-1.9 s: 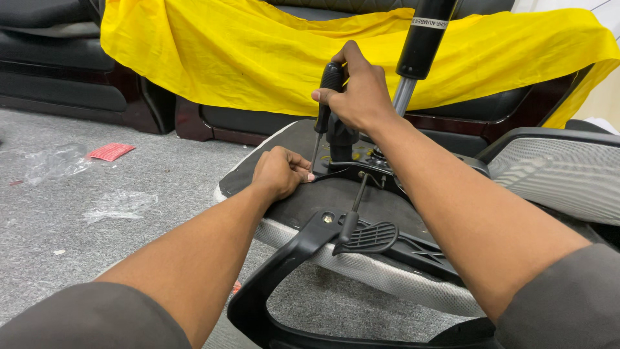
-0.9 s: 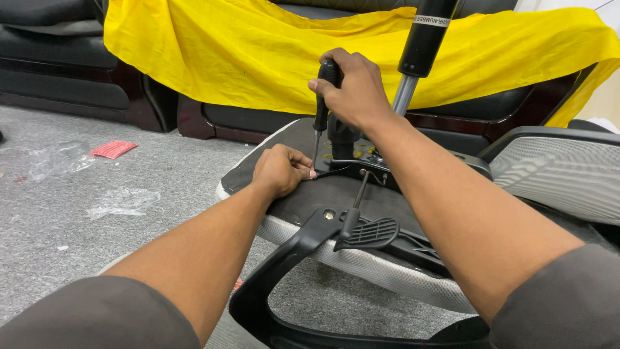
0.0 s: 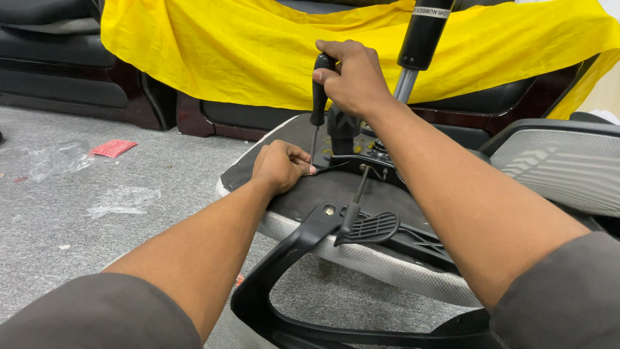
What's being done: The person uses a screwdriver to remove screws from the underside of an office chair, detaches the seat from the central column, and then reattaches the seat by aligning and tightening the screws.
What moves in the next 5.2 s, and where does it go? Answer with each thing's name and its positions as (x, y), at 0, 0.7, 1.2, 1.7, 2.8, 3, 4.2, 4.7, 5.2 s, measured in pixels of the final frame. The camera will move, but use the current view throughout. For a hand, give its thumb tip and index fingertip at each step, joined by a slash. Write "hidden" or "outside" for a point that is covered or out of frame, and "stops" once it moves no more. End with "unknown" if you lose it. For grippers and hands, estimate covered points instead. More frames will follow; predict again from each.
right hand: (316, 74)/(321, 43) (317, 71)/(319, 40) (313, 71)/(314, 41) (311, 68)/(314, 43) (310, 72)/(320, 42) (313, 72)/(322, 44) (310, 74)/(308, 40) (314, 70)/(316, 41) (309, 80)/(314, 54)

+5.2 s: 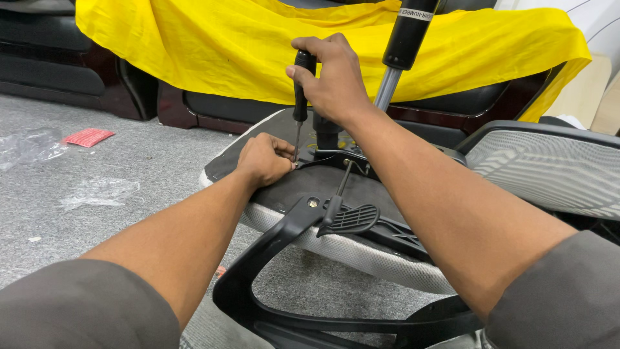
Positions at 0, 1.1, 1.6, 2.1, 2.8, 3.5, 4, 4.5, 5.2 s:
right hand: (297, 74)/(302, 47) (303, 67)/(305, 36) (307, 65)/(309, 35) (307, 62)/(309, 41) (305, 59)/(306, 36) (304, 56)/(305, 32) (295, 62)/(298, 43) (300, 59)/(300, 35) (297, 61)/(302, 40)

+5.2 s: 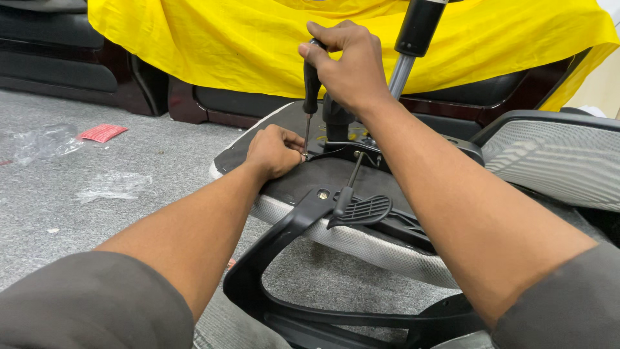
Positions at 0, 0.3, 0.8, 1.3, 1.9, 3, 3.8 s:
right hand: (309, 51)/(314, 30) (312, 55)/(317, 32) (323, 48)/(321, 18) (317, 53)/(320, 29) (317, 55)/(322, 30) (322, 50)/(323, 25) (316, 47)/(317, 22)

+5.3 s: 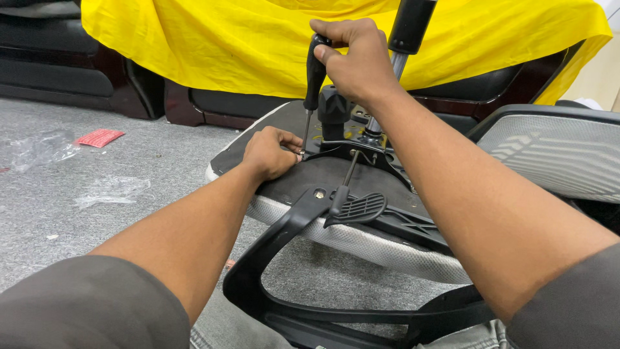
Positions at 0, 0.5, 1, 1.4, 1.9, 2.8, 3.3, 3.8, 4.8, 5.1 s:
right hand: (317, 49)/(316, 23) (310, 49)/(317, 21) (314, 49)/(310, 22) (317, 45)/(314, 18) (307, 52)/(311, 30) (302, 52)/(308, 28) (305, 47)/(304, 20) (301, 50)/(307, 25) (312, 54)/(305, 22) (317, 57)/(310, 22)

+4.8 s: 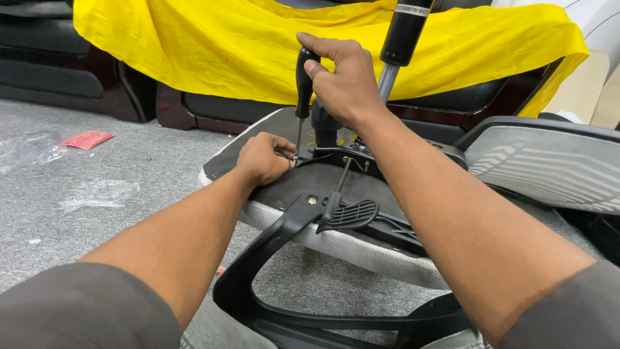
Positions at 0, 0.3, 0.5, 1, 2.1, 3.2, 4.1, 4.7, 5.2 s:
black-handled screwdriver: (303, 105) (305, 104) (307, 104) (308, 102) (308, 102) (363, 147) (370, 178) (389, 177) (432, 185)
small metal screw: (295, 159) (295, 158) (295, 157) (295, 157) (296, 158) hidden hidden (338, 141) (386, 146)
left hand: (289, 164)/(294, 150) (293, 164)/(292, 150) (295, 162)/(292, 149) (295, 164)/(294, 150) (293, 162)/(296, 149) (299, 146)/(292, 156) (317, 142)/(315, 150) (334, 133)/(334, 142) (387, 138)/(381, 141)
right hand: (306, 63)/(300, 32) (311, 66)/(305, 32) (309, 76)/(311, 38) (314, 65)/(313, 26) (308, 65)/(313, 33) (344, 79)/(342, 88) (317, 147)/(325, 158) (344, 143)/(347, 150) (391, 146)/(393, 156)

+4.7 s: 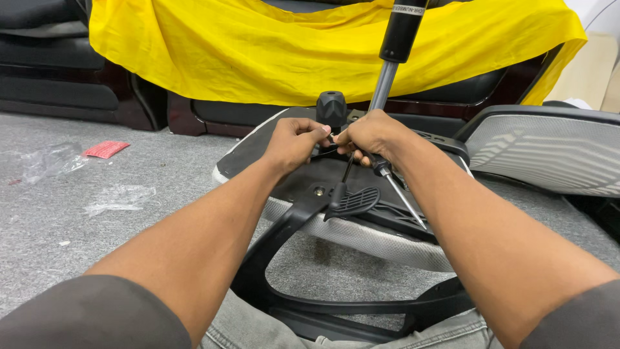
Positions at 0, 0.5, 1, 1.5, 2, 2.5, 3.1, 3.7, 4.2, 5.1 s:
black-handled screwdriver: (384, 170) (427, 175) (479, 193) (579, 238) outside outside outside outside (604, 321) (476, 213)
small metal screw: (332, 137) (379, 138) (438, 148) (535, 173) (602, 248) outside outside hidden hidden hidden
left hand: (328, 129)/(329, 138) (379, 130)/(375, 134) (440, 146)/(430, 146) (500, 171)/(489, 177) (556, 230)/(548, 228) (588, 272)/(583, 270) (581, 271)/(588, 273) (605, 265)/(610, 259) (593, 254)/(590, 250) (428, 210)/(422, 214)
right hand: (338, 138)/(342, 145) (385, 139)/(387, 148) (440, 150)/(441, 160) (539, 177)/(539, 186) (606, 254)/(610, 271) outside outside outside outside (508, 187)/(500, 188)

